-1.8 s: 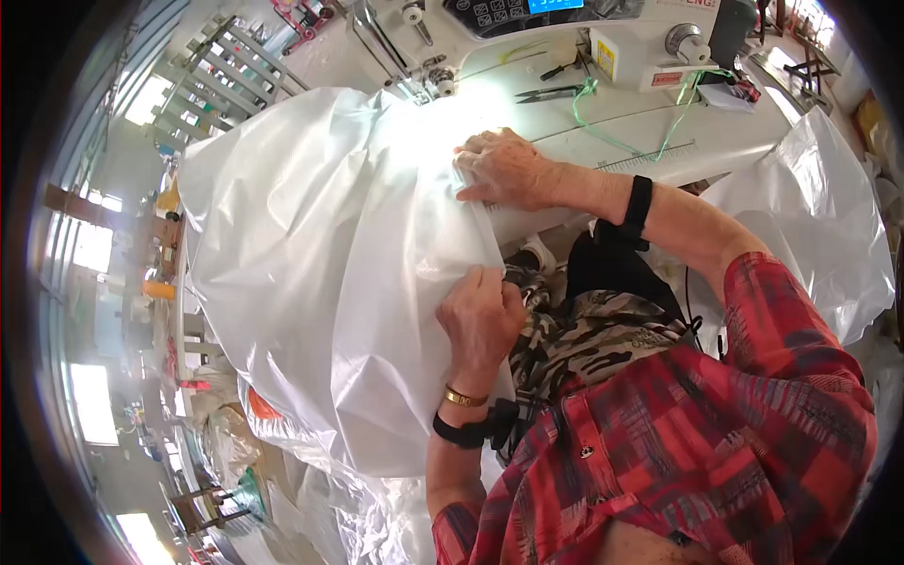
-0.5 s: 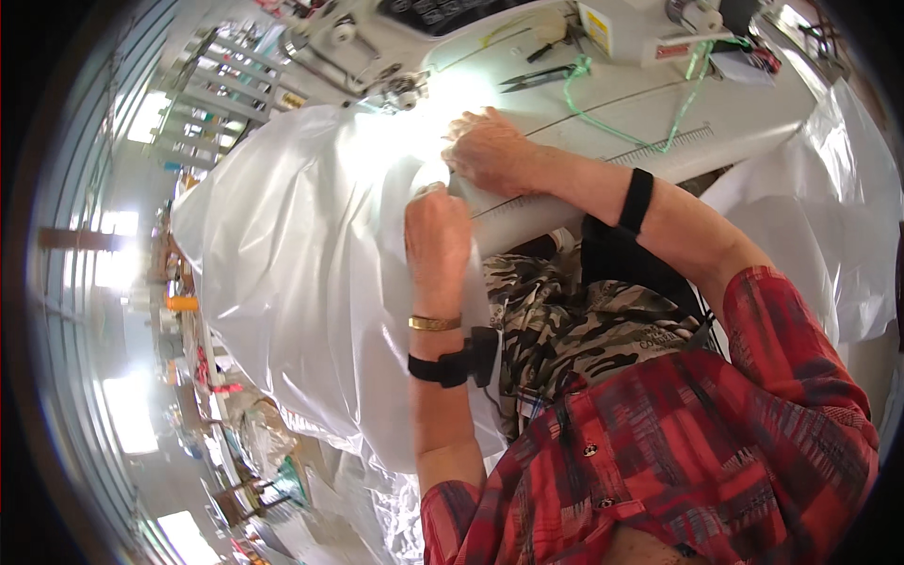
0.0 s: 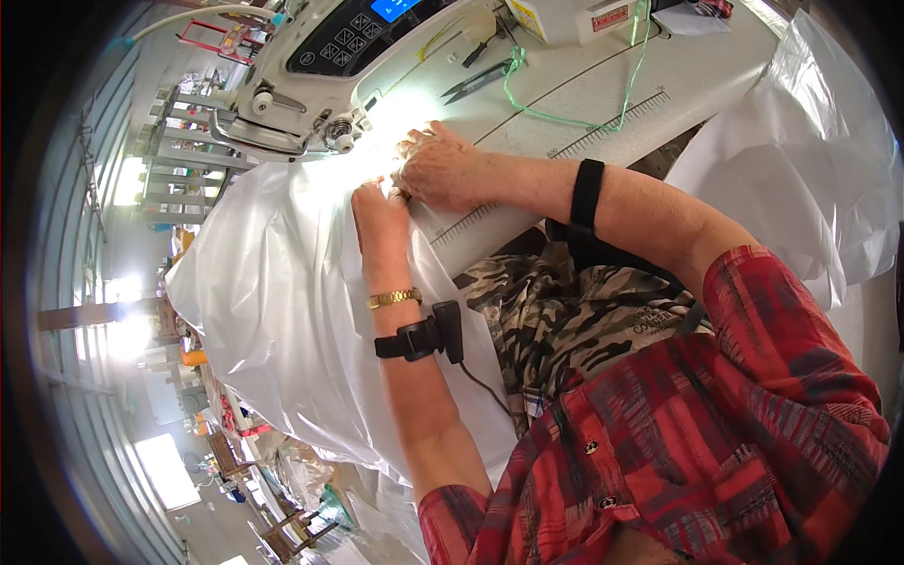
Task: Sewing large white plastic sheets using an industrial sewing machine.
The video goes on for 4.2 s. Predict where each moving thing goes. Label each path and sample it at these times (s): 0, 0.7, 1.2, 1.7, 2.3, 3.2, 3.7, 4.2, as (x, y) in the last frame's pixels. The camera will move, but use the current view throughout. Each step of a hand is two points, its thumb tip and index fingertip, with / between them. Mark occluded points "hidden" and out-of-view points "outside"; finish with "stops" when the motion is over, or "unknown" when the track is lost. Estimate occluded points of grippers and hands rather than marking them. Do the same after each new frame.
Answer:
large white woven plastic bag: (297, 304) (301, 301) (296, 302) (303, 302) (302, 308) (342, 330) (362, 337) (420, 390)
left hand: (394, 190)/(385, 185) (406, 195)/(397, 198) (402, 185)/(396, 192) (406, 172)/(401, 188) (406, 190)/(402, 196) (539, 334)/(480, 301) (402, 376)/(364, 375) (340, 375)/(323, 375)
right hand: (419, 187)/(409, 178) (424, 189)/(421, 178) (421, 183)/(416, 173) (381, 125)/(391, 116) (375, 126)/(382, 122) (398, 95)/(402, 100) (472, 345)/(445, 346) (518, 307)/(462, 270)

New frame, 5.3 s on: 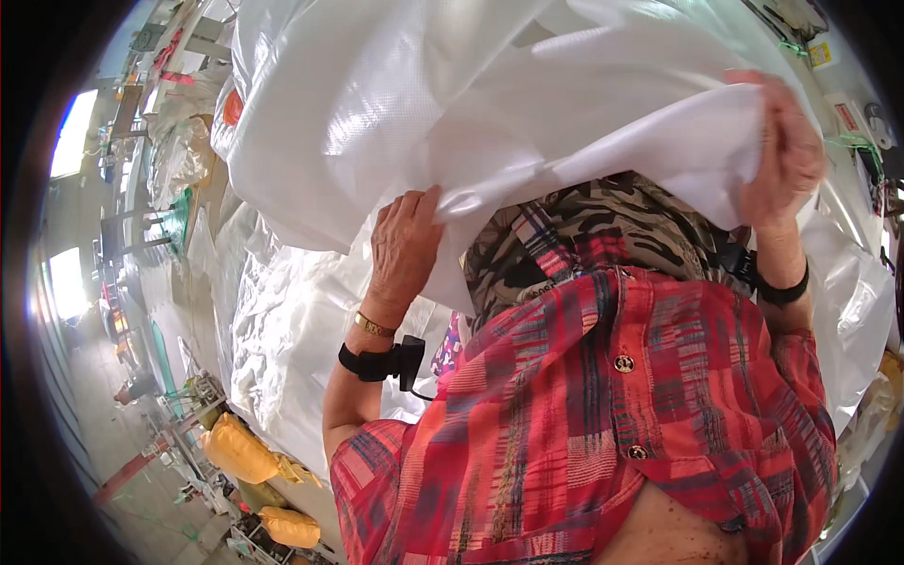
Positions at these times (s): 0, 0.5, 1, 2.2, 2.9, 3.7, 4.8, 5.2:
large white woven plastic bag: (466, 113) (465, 123) hidden (472, 29) outside (417, 5) (397, 1) outside
left hand: (436, 223)/(435, 185) (300, 255)/(298, 247) (413, 263)/(419, 212) (494, 169)/(511, 135) (563, 182)/(567, 163) (501, 90)/(488, 76) (397, 37)/(397, 33) outside
right hand: (755, 98)/(742, 79) (882, 188)/(877, 183) unknown

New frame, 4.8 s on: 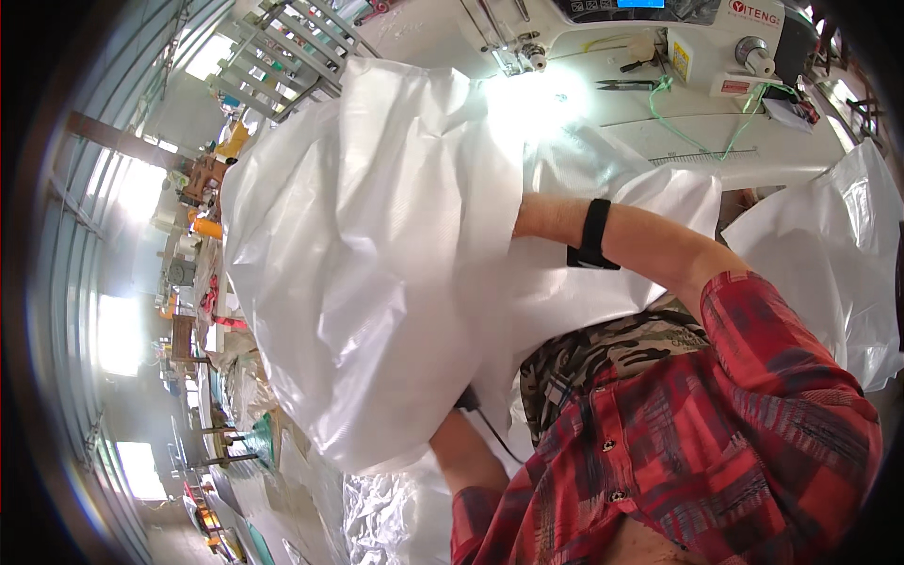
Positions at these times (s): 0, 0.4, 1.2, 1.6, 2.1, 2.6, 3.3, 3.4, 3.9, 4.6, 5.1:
large white woven plastic bag: (388, 254) (289, 210) (341, 266) (366, 273) (373, 280) stops
left hand: (403, 275)/(402, 269) (364, 227)/(361, 223) (484, 289)/(428, 272) (563, 314)/(511, 284) (572, 313)/(537, 290) (559, 309)/(540, 295) (554, 304)/(540, 293) (554, 303)/(539, 293) (551, 303)/(539, 293) stops
right hand: (430, 235)/(420, 211) (424, 244)/(428, 229) (449, 204)/(441, 191) (547, 158)/(518, 137) (550, 158)/(523, 137) (554, 154)/(524, 136) stops

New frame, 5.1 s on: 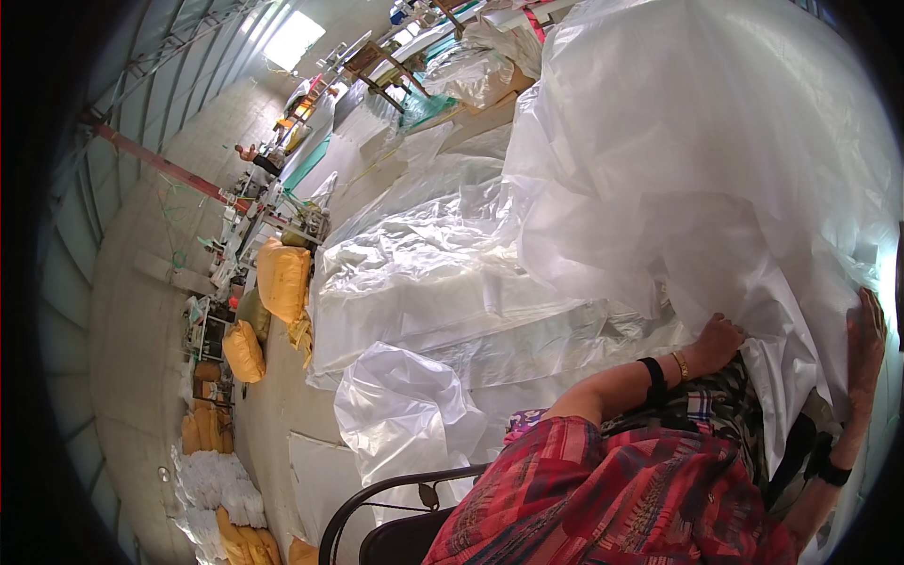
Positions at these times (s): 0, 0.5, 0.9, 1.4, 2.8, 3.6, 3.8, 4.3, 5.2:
large white woven plastic bag: (702, 169) (712, 171) (752, 172) (742, 191) (774, 201) (822, 228) (787, 212) (738, 217) (770, 240)
clear plastic liner: hidden hidden hidden hidden (787, 271) (797, 341) (748, 330) (703, 313) (798, 325)
left hand: (731, 350)/(740, 341) (727, 346)/(735, 342) (670, 311)/(684, 307) (557, 268)/(568, 266) (781, 225)/(776, 227) (828, 261)/(812, 263) (705, 299)/(689, 273) (617, 271)/(626, 259) (787, 379)/(792, 342)
right hand: (859, 323)/(868, 290) (860, 328)/(869, 296) (807, 326)/(830, 286) (782, 399)/(800, 373) (853, 346)/(855, 321) (724, 421)/(703, 381) (639, 501)/(629, 447) (720, 424)/(713, 418) (728, 397)/(734, 387)

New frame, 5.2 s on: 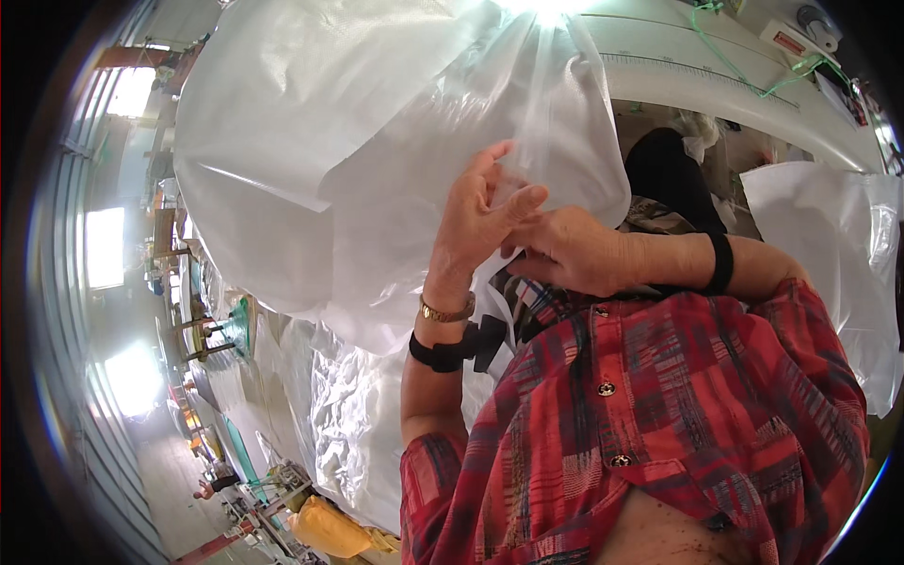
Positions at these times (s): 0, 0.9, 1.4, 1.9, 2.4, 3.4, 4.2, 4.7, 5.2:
large white woven plastic bag: (374, 162) (369, 166) (375, 157) (384, 165) (380, 188) (358, 82) (367, 152) (382, 88) (369, 62)
clear plastic liner: (487, 148) (493, 148) (505, 145) (489, 164) (485, 149) (476, 81) (465, 172) (481, 125) (475, 84)
left hand: (537, 186)/(517, 154) (472, 189)/(467, 194) (457, 185)/(468, 195) (425, 161)/(425, 166) (556, 207)/(555, 214) (496, 172)/(485, 183) (546, 235)/(550, 218) (548, 226)/(562, 199) (544, 125)/(554, 119)
right hand: (516, 269)/(515, 254) (546, 201)/(547, 214) (568, 222)/(574, 213) (614, 215)/(626, 205) (594, 235)/(599, 236) (440, 182)/(438, 169) (562, 68)/(554, 51) (545, 38)/(546, 18) (545, 47)/(537, 14)

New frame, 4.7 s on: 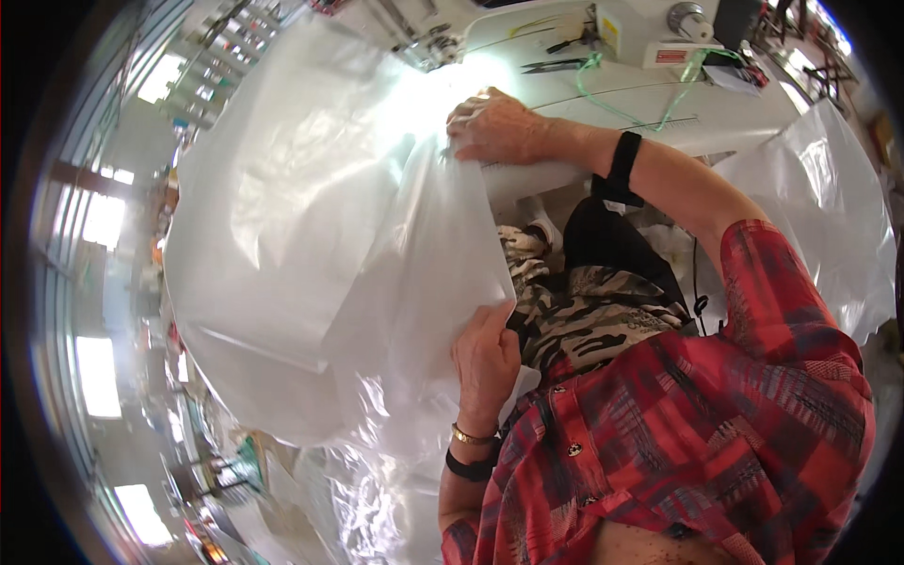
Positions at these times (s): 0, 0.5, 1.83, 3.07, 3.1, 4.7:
large white woven plastic bag: (332, 240) (316, 219) (325, 291) (353, 291) stops
clear plastic liner: (424, 254) (409, 220) (400, 262) (418, 278) (419, 278) (428, 275)
left hand: (503, 329)/(509, 302) (474, 243)/(482, 233) (485, 338)/(463, 317) (435, 310)/(428, 332) (439, 310)/(431, 332) (452, 320)/(454, 322)
right hand: (459, 153)/(457, 132) (460, 164)/(447, 132) (487, 268)/(495, 245) (506, 363)/(520, 372) (509, 367)/(523, 375) (501, 330)/(512, 338)

